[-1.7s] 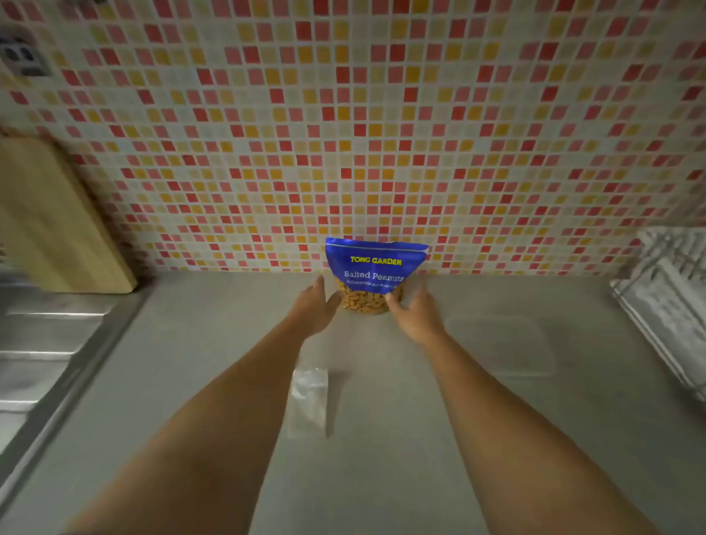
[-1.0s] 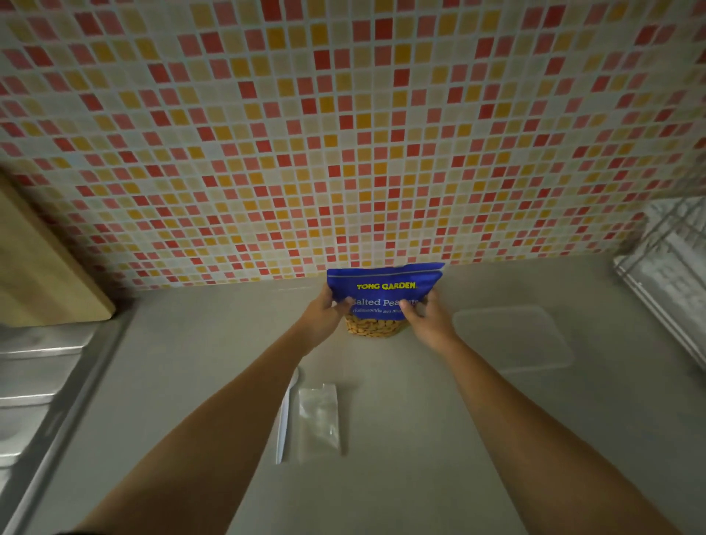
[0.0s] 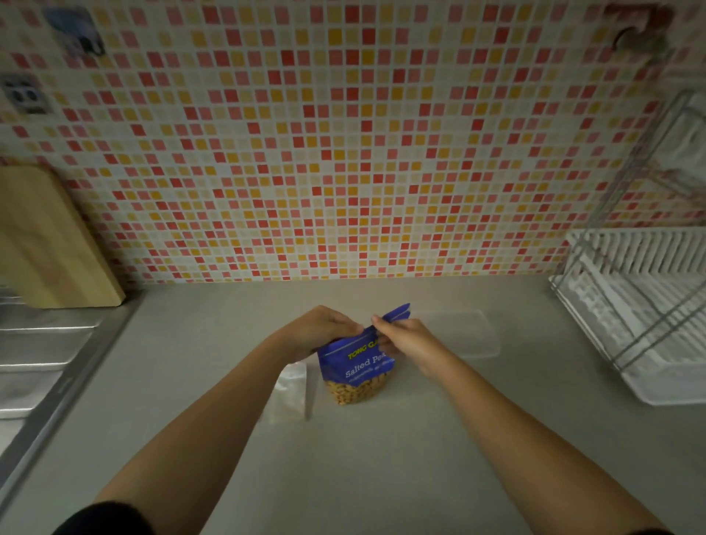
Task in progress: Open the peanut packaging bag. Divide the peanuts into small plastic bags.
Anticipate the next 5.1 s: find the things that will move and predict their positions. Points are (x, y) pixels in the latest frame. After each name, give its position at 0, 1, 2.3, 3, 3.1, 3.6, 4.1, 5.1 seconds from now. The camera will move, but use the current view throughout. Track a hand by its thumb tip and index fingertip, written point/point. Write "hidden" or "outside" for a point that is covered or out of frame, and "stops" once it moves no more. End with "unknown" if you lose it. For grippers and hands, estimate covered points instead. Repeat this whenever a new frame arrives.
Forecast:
blue peanut pouch: (359, 362) (360, 356) (352, 326) stops
small clear zip bag: (289, 393) (289, 393) (289, 393) (289, 393) (291, 391) (304, 391) (340, 379) (354, 384)
left hand: (363, 329)/(361, 340) (351, 302)/(346, 304) (317, 314)/(319, 318) (283, 374)/(285, 364) (282, 372)/(283, 368) (285, 369)/(284, 370) (303, 372)/(310, 370) (317, 376)/(322, 374)
right hand: (371, 317)/(373, 334) (383, 345)/(391, 366) (394, 316)/(394, 315) (358, 431)/(375, 412) (359, 430)/(377, 406) (333, 407)/(348, 383) (356, 393)/(361, 391) (359, 400)/(378, 361)

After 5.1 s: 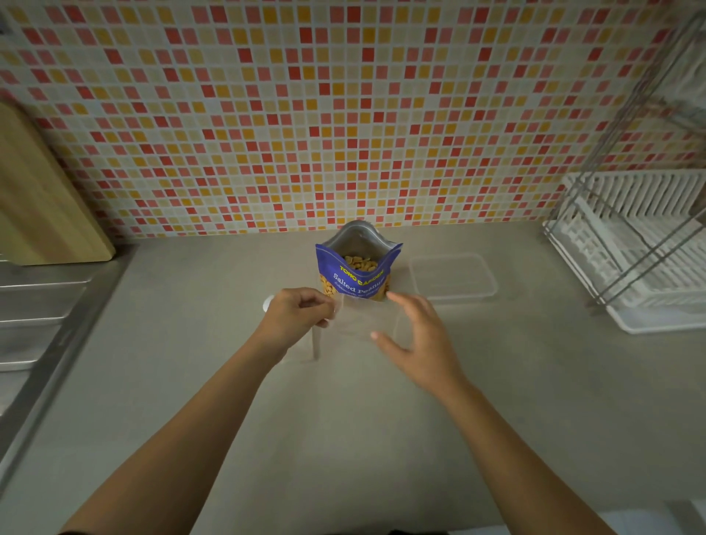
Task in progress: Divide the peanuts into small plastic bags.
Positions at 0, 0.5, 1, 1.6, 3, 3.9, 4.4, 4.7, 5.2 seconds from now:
white plastic spoon: (268, 308) (268, 308) (266, 324) (278, 227) (351, 240) (319, 218) (348, 154) (343, 247) (347, 245)
small clear zip bag: (365, 318) (366, 322) (375, 320) (408, 284) (402, 249) (384, 241) (385, 222) (404, 239) (403, 246)
left hand: (328, 312)/(333, 310) (342, 319)/(347, 317) (260, 333)/(255, 340) (270, 263)/(277, 263) (332, 224)/(338, 240) (282, 200)/(287, 206) (328, 115)/(326, 131) (333, 215)/(329, 222) (331, 227)/(334, 237)
right hand: (372, 330)/(387, 295) (342, 347)/(354, 296) (355, 337)/(368, 301) (383, 295)/(400, 269) (380, 255)/(392, 239) (364, 255)/(381, 232) (365, 229)/(378, 214) (381, 242)/(397, 227) (382, 251)/(396, 235)

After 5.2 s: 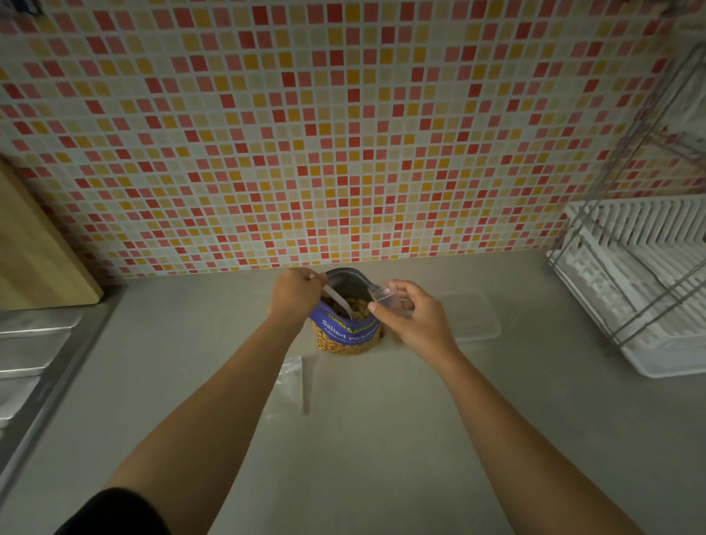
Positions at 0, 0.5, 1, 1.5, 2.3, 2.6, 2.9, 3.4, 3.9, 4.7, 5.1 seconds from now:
white plastic spoon: (334, 296) (316, 285) (309, 274) (353, 241) (315, 294) stops
small clear zip bag: (392, 301) (395, 291) (382, 296) (370, 283) (424, 303) (440, 301) (449, 314) (502, 382) (496, 390) stops
left hand: (319, 273)/(323, 282) (285, 259)/(286, 266) (275, 249)/(276, 254) (348, 197)/(345, 210) (324, 272)/(308, 262) (431, 311)/(434, 307) (447, 324)/(451, 328) (493, 394)/(497, 393) (490, 395)/(485, 396) (349, 382)/(353, 374) (284, 373)/(287, 356)
right hand: (372, 302)/(387, 282) (373, 294)/(392, 271) (365, 301)/(383, 275) (348, 286)/(364, 266) (409, 266)/(434, 273) (425, 268)/(440, 270) (465, 291)/(462, 290) (507, 358)/(506, 353) (501, 367)/(501, 366) (388, 397)/(381, 382) (338, 430)/(353, 403)

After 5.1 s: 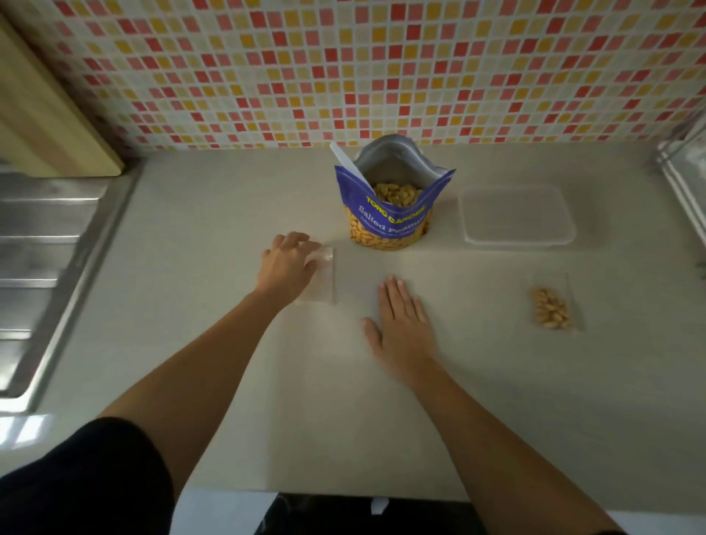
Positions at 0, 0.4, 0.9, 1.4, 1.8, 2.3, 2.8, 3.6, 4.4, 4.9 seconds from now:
white plastic spoon: (352, 169) (352, 169) (352, 169) (352, 169) (352, 169) (352, 169) (352, 169) (384, 168) stops
small clear zip bag: (318, 275) (315, 274) (319, 272) (379, 261) (397, 264) (410, 254) (406, 255) (447, 200) (456, 199) (459, 197)
left hand: (313, 262)/(317, 245) (309, 255)/(308, 253) (325, 251)/(325, 250) (349, 244)/(358, 246) (357, 255)/(370, 254) (360, 255)/(367, 245) (374, 248)/(381, 249) (377, 148)/(373, 150) (362, 145)/(375, 161) (352, 142)/(367, 152)
right hand: (368, 323)/(385, 300) (368, 320)/(386, 289) (354, 282)/(367, 269) (408, 258)/(421, 247) (422, 261)/(438, 239) (443, 245)/(461, 221) (373, 285)/(398, 214) (421, 189)/(442, 171) (430, 176)/(448, 161) (430, 184)/(452, 159)

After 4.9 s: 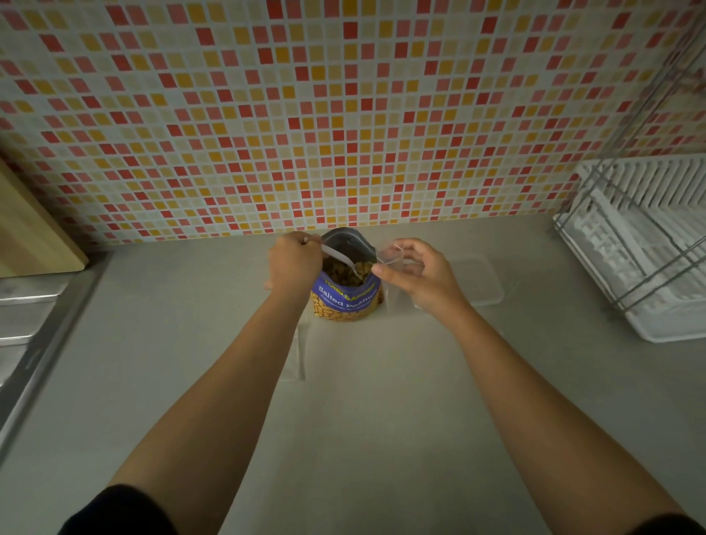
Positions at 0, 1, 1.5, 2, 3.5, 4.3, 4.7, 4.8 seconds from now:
white plastic spoon: (336, 256) (302, 225) (296, 164) (331, 267) (341, 201) (312, 259) stops
small clear zip bag: (398, 276) (370, 253) (369, 239) (384, 260) (368, 247) (446, 268) (459, 301) (467, 317)
left hand: (308, 236)/(321, 242) (263, 202)/(275, 207) (264, 121)/(276, 137) (313, 238)/(317, 250) (316, 144)/(318, 158) (425, 280)/(425, 267) (463, 312)/(464, 315) (468, 323)/(467, 330)
right hand: (374, 267)/(389, 246) (345, 265)/(364, 236) (349, 241)/(368, 220) (359, 260)/(376, 243) (344, 248)/(363, 229) (429, 230)/(459, 243) (470, 278)/(470, 271) (474, 290)/(475, 285)

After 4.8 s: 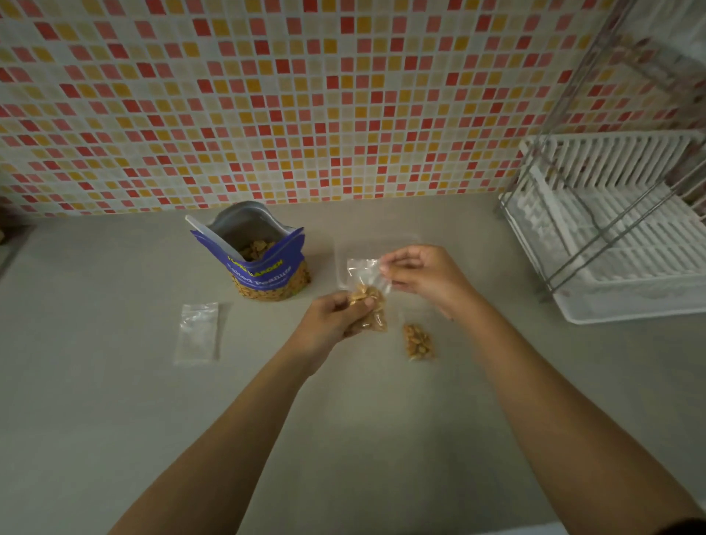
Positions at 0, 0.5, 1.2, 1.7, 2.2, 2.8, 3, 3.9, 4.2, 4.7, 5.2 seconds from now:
small clear zip bag: (367, 296) (384, 328) (377, 335) (373, 340) stops
small clear zip bag: (197, 333) (197, 333) (197, 333) (197, 333) (183, 329) (215, 316) (234, 304) (248, 296) (250, 294) (273, 256) (280, 250)
left hand: (372, 302)/(370, 309) (377, 339)/(369, 320) (293, 326)/(294, 311) (194, 318)/(197, 296) (176, 314)/(174, 310) (184, 311)/(190, 309) (201, 307)/(200, 290) (224, 288)/(226, 295) (226, 286)/(228, 292) (209, 209)/(213, 211) (217, 217)/(211, 228)
right hand: (380, 267)/(381, 262) (395, 303)/(394, 301) (346, 334)/(345, 330) (247, 381)/(277, 350) (235, 380)/(271, 336) (243, 322)/(255, 300) (263, 312)/(276, 278) (221, 325)/(239, 257) (223, 315)/(234, 271) (247, 256)/(269, 232) (252, 239)/(277, 228)

